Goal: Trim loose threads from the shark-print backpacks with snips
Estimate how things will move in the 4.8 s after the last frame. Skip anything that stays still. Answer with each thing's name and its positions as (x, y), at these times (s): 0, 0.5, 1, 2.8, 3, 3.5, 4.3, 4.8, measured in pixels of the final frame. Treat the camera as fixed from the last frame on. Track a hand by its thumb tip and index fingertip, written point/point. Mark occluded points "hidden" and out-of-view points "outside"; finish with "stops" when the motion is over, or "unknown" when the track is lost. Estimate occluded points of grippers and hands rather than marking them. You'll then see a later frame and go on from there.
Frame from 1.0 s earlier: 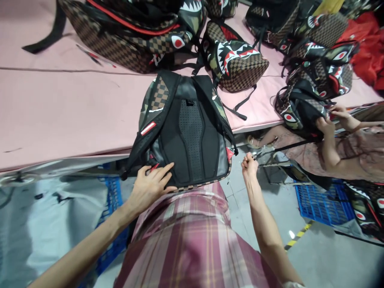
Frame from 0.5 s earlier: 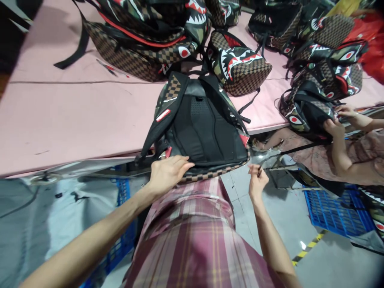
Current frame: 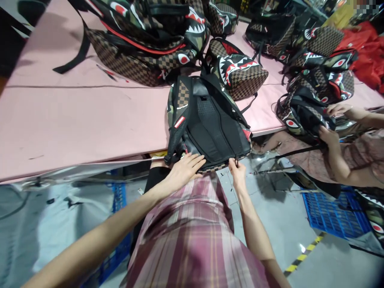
checkered camo shark-print backpack: (207, 124) (208, 123) (210, 123) (191, 139) (195, 134) (194, 142) (181, 147) (181, 147)
small black thread snips: (236, 163) (241, 169) (230, 173) (242, 167) (245, 160) (241, 164) (208, 162) hidden
left hand: (205, 174)/(206, 161) (222, 167)/(225, 166) (221, 165)/(221, 165) unknown
right hand: (230, 159)/(227, 166) (236, 166)/(236, 163) (230, 173)/(230, 171) (244, 167)/(241, 169) (238, 159)/(237, 157) (230, 163)/(235, 158) (206, 162)/(203, 159) (182, 143)/(183, 146)

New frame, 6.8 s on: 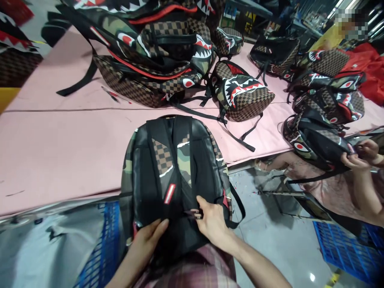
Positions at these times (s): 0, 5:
checkered camo shark-print backpack: (175, 184) (176, 193)
small black thread snips: (193, 214) (226, 205)
left hand: (165, 223)/(159, 239) (135, 235)/(130, 213)
right hand: (200, 215)/(196, 200) (222, 206)/(219, 196)

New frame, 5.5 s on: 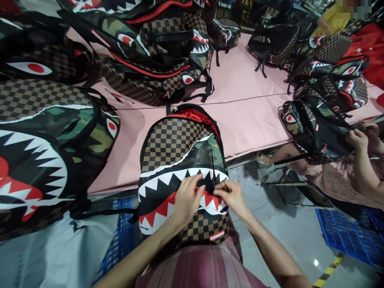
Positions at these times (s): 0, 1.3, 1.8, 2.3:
checkered camo shark-print backpack: (183, 176) (184, 181) (175, 184) (190, 179)
small black thread snips: (223, 188) (231, 138) (231, 138) hidden
left hand: (201, 187)/(201, 176) (211, 188)/(219, 166) (207, 188)/(213, 168) (202, 209)/(209, 196)
right hand: (214, 191)/(215, 191) (211, 184)/(202, 185) unknown

